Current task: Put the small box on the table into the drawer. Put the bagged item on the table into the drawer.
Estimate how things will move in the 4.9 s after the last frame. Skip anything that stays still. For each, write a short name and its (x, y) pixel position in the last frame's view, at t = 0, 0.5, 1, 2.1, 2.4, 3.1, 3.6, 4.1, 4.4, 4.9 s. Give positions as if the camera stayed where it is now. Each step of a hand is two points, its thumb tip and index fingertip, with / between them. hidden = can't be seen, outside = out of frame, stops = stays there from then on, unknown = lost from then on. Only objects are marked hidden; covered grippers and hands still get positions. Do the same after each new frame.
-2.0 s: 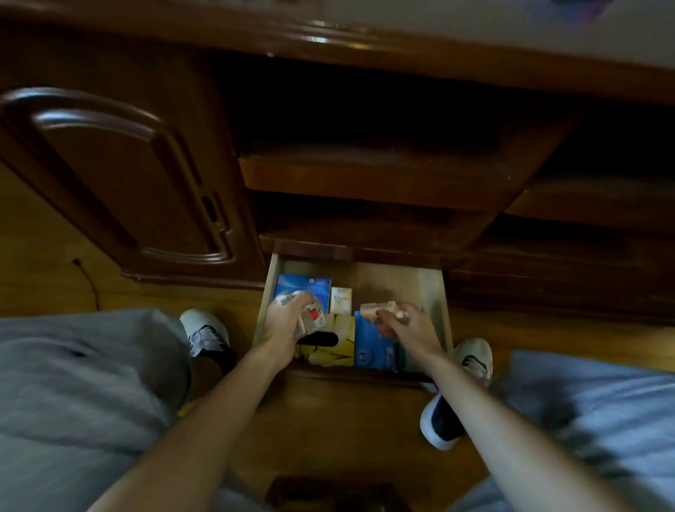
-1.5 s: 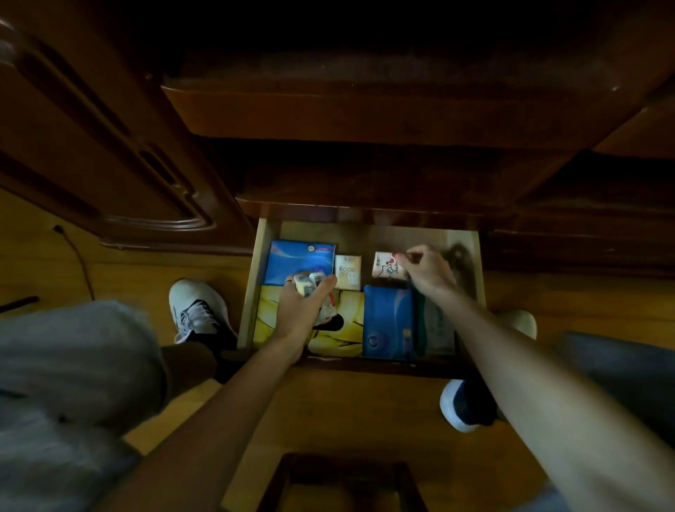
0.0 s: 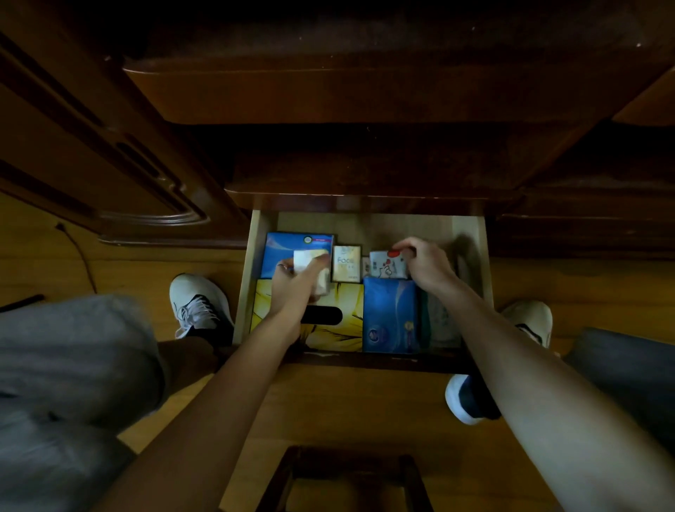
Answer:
small cream tissue packet: (311, 269) (343, 270) (383, 263) (378, 265) (380, 273) stops
left hand: (325, 254)/(308, 260) (334, 269)/(334, 252) (335, 277)/(335, 261) (369, 293)/(368, 275) (355, 264)/(348, 255) unknown
right hand: (402, 246)/(396, 245) (365, 241)/(363, 236) (387, 259)/(397, 250) (383, 264)/(381, 249) (398, 232)/(407, 220) unknown

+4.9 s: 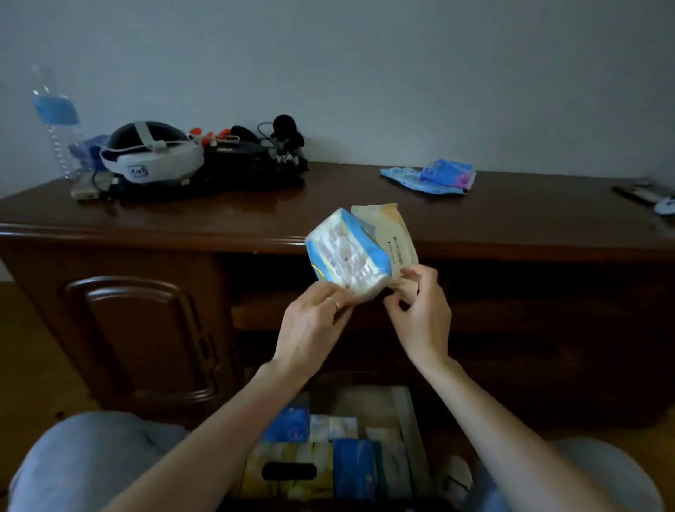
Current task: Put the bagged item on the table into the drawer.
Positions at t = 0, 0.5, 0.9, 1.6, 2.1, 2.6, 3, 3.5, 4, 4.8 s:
soft pale yellow tissue pack with a blue and white side: (347, 254) (317, 419) (322, 448) (302, 440) (299, 461) (309, 462) (316, 459) (324, 456) (304, 456) (307, 451)
flat beige wipes pack with an orange mark: (389, 243) (399, 462) (374, 425) (323, 444) (325, 442) (339, 446) (347, 472) (380, 446) (383, 466) (387, 473)
white and teal wipes pack: (390, 461) (390, 461) (390, 461) (390, 461) (388, 482) (386, 438) (380, 447) (402, 426) (391, 447) (394, 450)
left hand: (349, 306)/(350, 300) (312, 418)/(314, 404) (309, 418)/(320, 411) (318, 435)/(298, 397) (315, 435)/(307, 427) (335, 423)/(325, 420) (363, 432)/(355, 426) (329, 418)/(328, 417) (306, 417)/(305, 414) (307, 416)/(304, 414)
right hand: (393, 294)/(407, 269) (407, 437)/(401, 424) (383, 402)/(382, 381) (348, 395)/(349, 397) (385, 463)/(380, 434) (378, 431)/(369, 397) (372, 441)/(366, 424) (391, 405)/(399, 404) (387, 429)/(384, 432) (375, 445)/(383, 443)

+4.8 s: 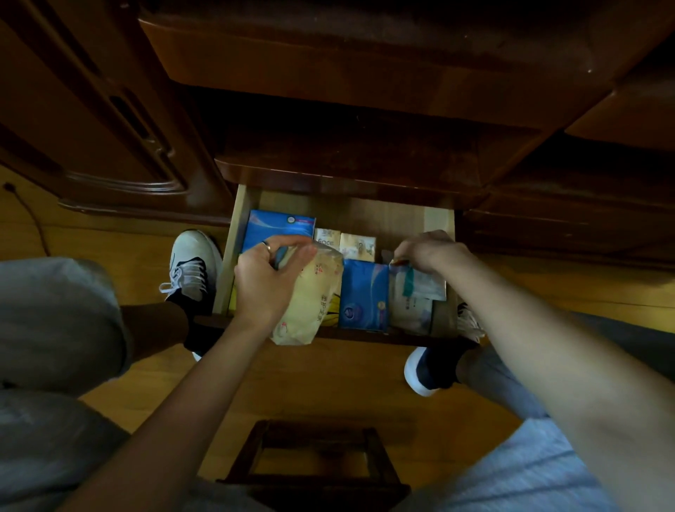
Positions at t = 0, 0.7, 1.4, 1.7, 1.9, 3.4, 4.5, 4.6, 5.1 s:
soft pale yellow tissue pack with a blue and white side: (309, 293) (317, 301) (314, 299) (316, 301) (315, 299) (316, 267) (363, 214) (343, 212) (308, 203)
flat beige wipes pack with an orange mark: (408, 305) (401, 279) (397, 279) (409, 261) stops
white and teal wipes pack: (423, 283) (428, 299) (417, 311) (419, 313) (419, 312) hidden (411, 300) stops
left hand: (311, 243)/(307, 238) (321, 247)/(317, 241) (318, 246)/(315, 240) (318, 246)/(315, 240) (311, 246)/(309, 239) (297, 259)/(285, 260) (299, 301)/(292, 279) (297, 303)/(291, 280) (284, 302)/(282, 281)
right hand: (397, 270)/(407, 268) (416, 284)/(417, 274) (410, 279)/(407, 257) (406, 303)/(392, 255) (396, 287)/(385, 259) (357, 265)/(354, 265) (388, 217)/(394, 213) (373, 213)/(380, 209) (331, 203)/(338, 212)

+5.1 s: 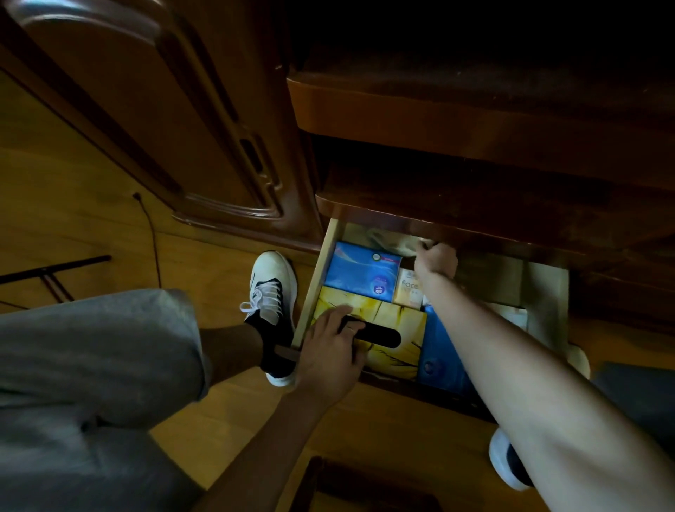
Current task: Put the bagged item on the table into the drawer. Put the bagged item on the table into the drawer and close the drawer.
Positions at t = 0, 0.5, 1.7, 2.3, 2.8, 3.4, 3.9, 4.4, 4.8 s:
soft pale yellow tissue pack with a blue and white side: (395, 242) (363, 237) stops
blue and purple floral tissue pack: hidden hidden hidden hidden hidden hidden (426, 359) (407, 356) (397, 301)
large light blue wet wipes pack: hidden hidden hidden hidden hidden hidden (303, 479) (333, 445) (304, 428)
right hand: (418, 242)/(423, 252) (396, 244)/(403, 258) unknown

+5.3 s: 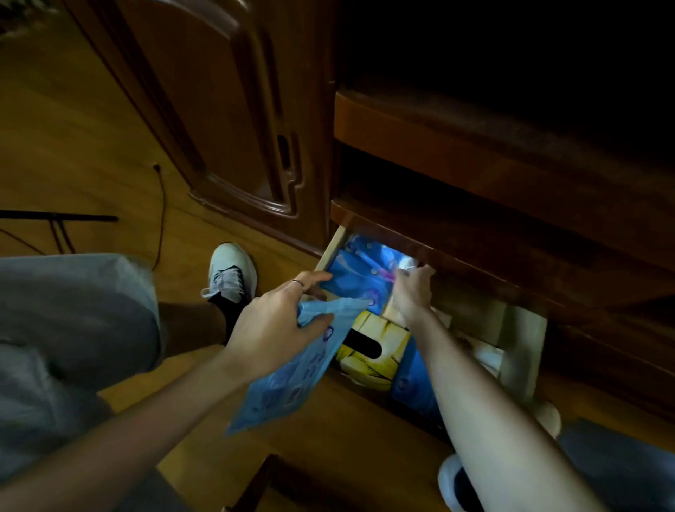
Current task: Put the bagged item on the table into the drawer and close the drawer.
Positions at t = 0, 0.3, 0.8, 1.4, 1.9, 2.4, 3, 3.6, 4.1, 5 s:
large light blue wet wipes pack: (295, 364) (306, 345) (355, 352) (477, 427) (510, 415) (483, 431) (497, 349) (469, 297) (457, 293) (479, 315)
left hand: (332, 314)/(330, 272) (336, 313)/(334, 271) (337, 265)/(338, 266) (376, 300)/(368, 301) (400, 311)/(393, 268) (409, 384)/(404, 370) (387, 349)/(385, 346) (342, 346)/(341, 329) (352, 381)/(348, 344) (353, 382)/(351, 343)
right hand: (400, 267)/(424, 269) (396, 260)/(402, 265) (400, 268)/(392, 276) (480, 390)/(480, 377) (562, 359)/(522, 343) (484, 371)/(478, 361) (486, 354)/(487, 349) (439, 292)/(426, 292) (436, 286)/(445, 276) (403, 282)/(412, 283)

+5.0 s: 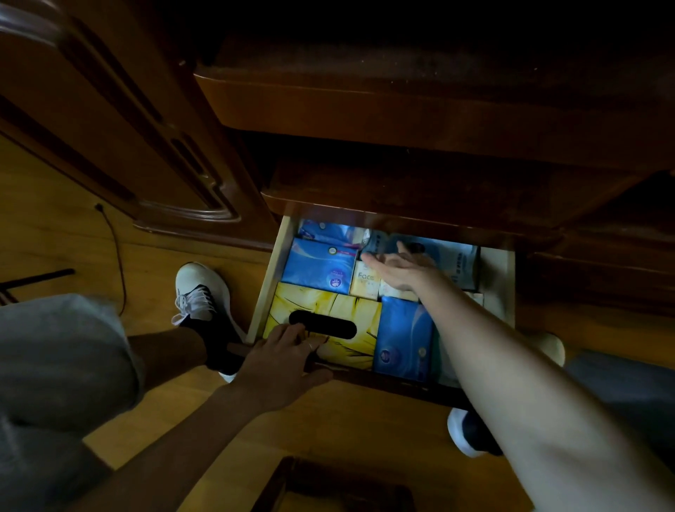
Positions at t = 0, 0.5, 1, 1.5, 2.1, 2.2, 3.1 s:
wooden drawer: (384, 310) (384, 310) (384, 310) (377, 311) (386, 276) (383, 277) (393, 244)
left hand: (330, 371)/(324, 331) (329, 372)/(322, 332) (320, 387)/(320, 339) (288, 361)/(298, 359) (305, 324)/(294, 294) (290, 323)/(257, 314) (277, 217)/(302, 234)
right hand: (364, 254)/(378, 252) (358, 262)/(371, 252) (402, 290)/(418, 260) (457, 402)/(444, 371) (459, 362)/(469, 332) (462, 357)/(515, 330) (485, 277)/(482, 266)

